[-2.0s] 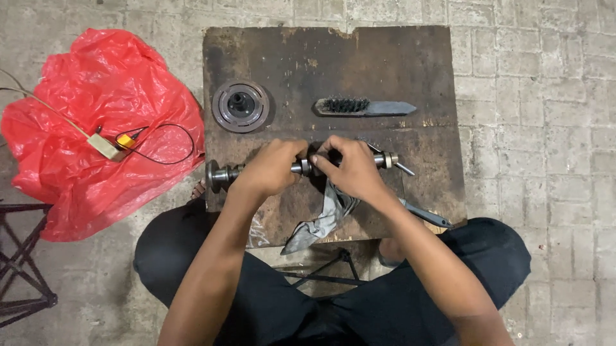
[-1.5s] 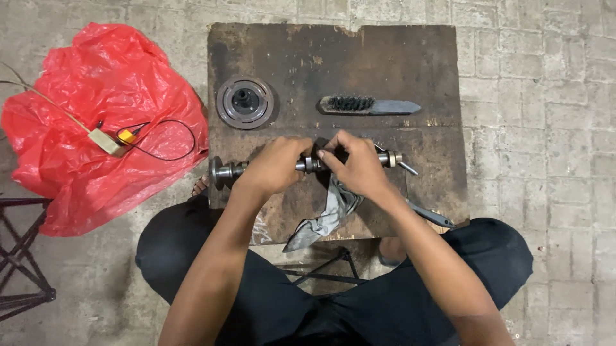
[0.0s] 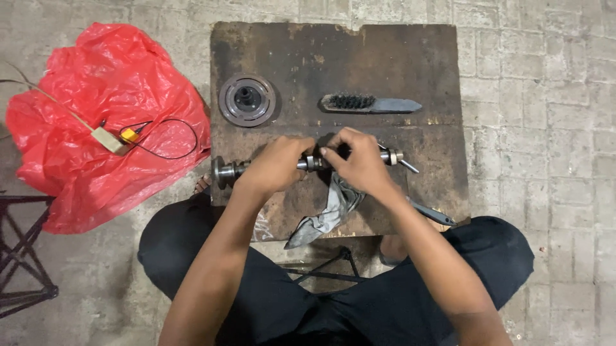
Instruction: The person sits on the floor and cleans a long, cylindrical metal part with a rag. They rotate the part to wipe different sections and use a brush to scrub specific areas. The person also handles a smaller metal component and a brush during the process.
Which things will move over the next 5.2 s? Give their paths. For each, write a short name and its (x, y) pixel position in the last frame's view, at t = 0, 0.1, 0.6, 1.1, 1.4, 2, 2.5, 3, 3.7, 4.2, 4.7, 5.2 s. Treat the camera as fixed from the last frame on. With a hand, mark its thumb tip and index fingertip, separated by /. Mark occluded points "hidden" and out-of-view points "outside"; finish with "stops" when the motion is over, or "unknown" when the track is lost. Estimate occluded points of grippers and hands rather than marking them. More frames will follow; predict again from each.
small dark piece of sandpaper: (322, 146) (328, 140) (325, 148) (322, 149) (323, 153) (320, 156) (320, 159) (323, 155) (329, 144) (327, 160) (326, 159) (327, 152)
right hand: (327, 153)/(332, 154) (331, 144)/(335, 144) (329, 156)/(331, 155) (327, 157)/(329, 157) (328, 159)/(330, 159) (322, 160)/(325, 161) (319, 165)/(325, 165) (323, 156)/(327, 157) (333, 146)/(334, 143) (333, 165)/(338, 164) (331, 162)/(334, 163) (334, 151)/(336, 154)

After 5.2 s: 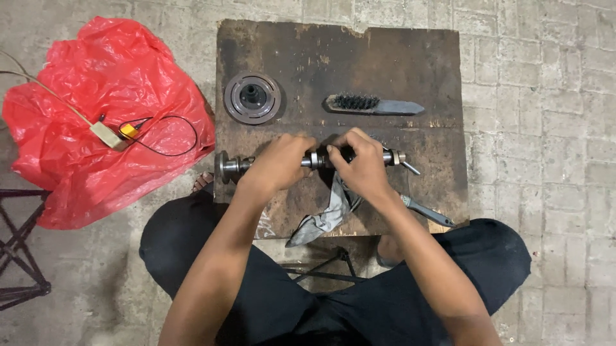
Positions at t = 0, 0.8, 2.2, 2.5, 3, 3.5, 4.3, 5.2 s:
right hand: (333, 147)/(335, 151) (335, 159)/(335, 159) (333, 165)/(334, 163) (336, 168)/(334, 165) (328, 158)/(327, 156) (329, 155)/(330, 153) (324, 159)/(329, 160) (327, 168)/(322, 170)

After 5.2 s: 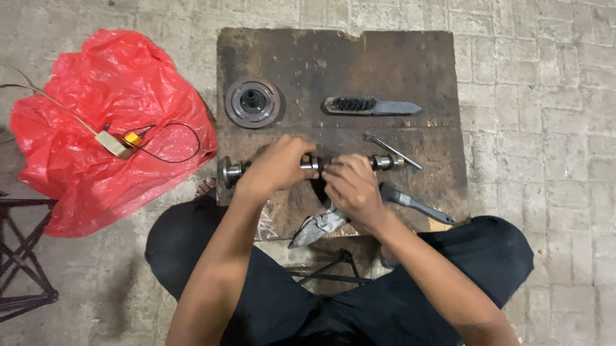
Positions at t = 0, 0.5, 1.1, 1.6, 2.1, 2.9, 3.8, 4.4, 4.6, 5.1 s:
long metal camshaft: (311, 166) (310, 167) (310, 160) (308, 154) stops
small dark piece of sandpaper: (323, 165) (323, 167) (330, 162) (324, 157) (321, 153) (321, 159) (323, 155) (351, 129) (322, 153) (321, 153)
left hand: (314, 173)/(315, 155) (313, 173)/(317, 156) (309, 170)/(310, 152) (307, 164)/(308, 152) (308, 161)/(307, 151) (305, 164)/(305, 155) stops
right hand: (327, 173)/(322, 175) (326, 175)/(320, 177) (339, 160)/(343, 157) (325, 159)/(333, 158) (326, 147)/(331, 148) (319, 163)/(328, 161) (326, 161)/(333, 159) (349, 134)/(357, 128) (327, 157)/(331, 148) (327, 150)/(333, 149)

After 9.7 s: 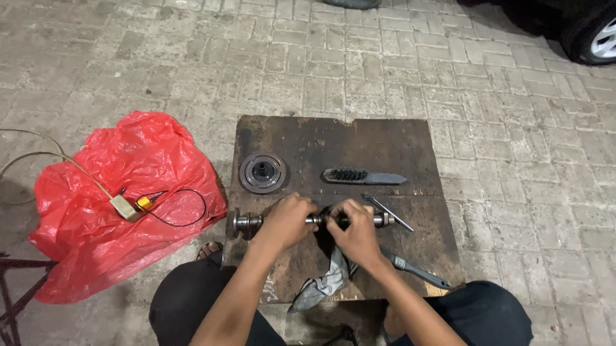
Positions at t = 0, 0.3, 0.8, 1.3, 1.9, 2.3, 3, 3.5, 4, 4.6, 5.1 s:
small dark piece of sandpaper: (326, 216) (326, 216) (326, 212) (324, 215) (323, 214) (325, 209) (320, 215) (322, 211) (361, 185) (324, 203) (323, 209)
left hand: (309, 227)/(311, 218) (309, 227)/(311, 217) (308, 226)/(312, 213) (308, 222)/(313, 210) (309, 222)/(313, 210) (307, 224)/(313, 207) (307, 225)/(314, 206) (307, 225)/(313, 208) (310, 225)/(312, 205) stops
right hand: (330, 221)/(332, 219) (330, 220)/(331, 218) (332, 216)/(335, 214) (330, 218)/(333, 217) (329, 219)/(331, 217) (330, 211)/(333, 210) (326, 219)/(328, 216) (326, 212)/(327, 209) (363, 184)/(365, 183) (327, 201)/(327, 198) (327, 211)/(325, 208)

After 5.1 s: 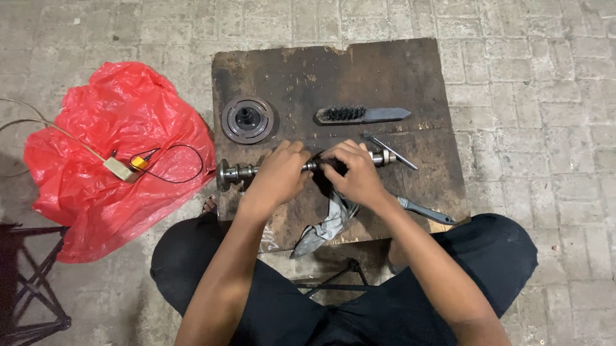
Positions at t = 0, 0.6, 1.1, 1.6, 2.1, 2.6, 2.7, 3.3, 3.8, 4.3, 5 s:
small dark piece of sandpaper: (321, 162) (323, 165) (320, 165) (320, 160) (323, 165) (323, 169) (322, 166) (323, 166) (330, 158) (323, 162) (358, 152)
right hand: (325, 164)/(323, 161) (325, 167)/(323, 165) (324, 167)/(320, 166) (324, 159)/(323, 160) (324, 166)/(329, 168) (324, 169)/(328, 169) (325, 167)/(329, 168) (325, 167)/(331, 168) (334, 157)/(338, 159) (323, 165)/(322, 165) (355, 149)/(356, 144)

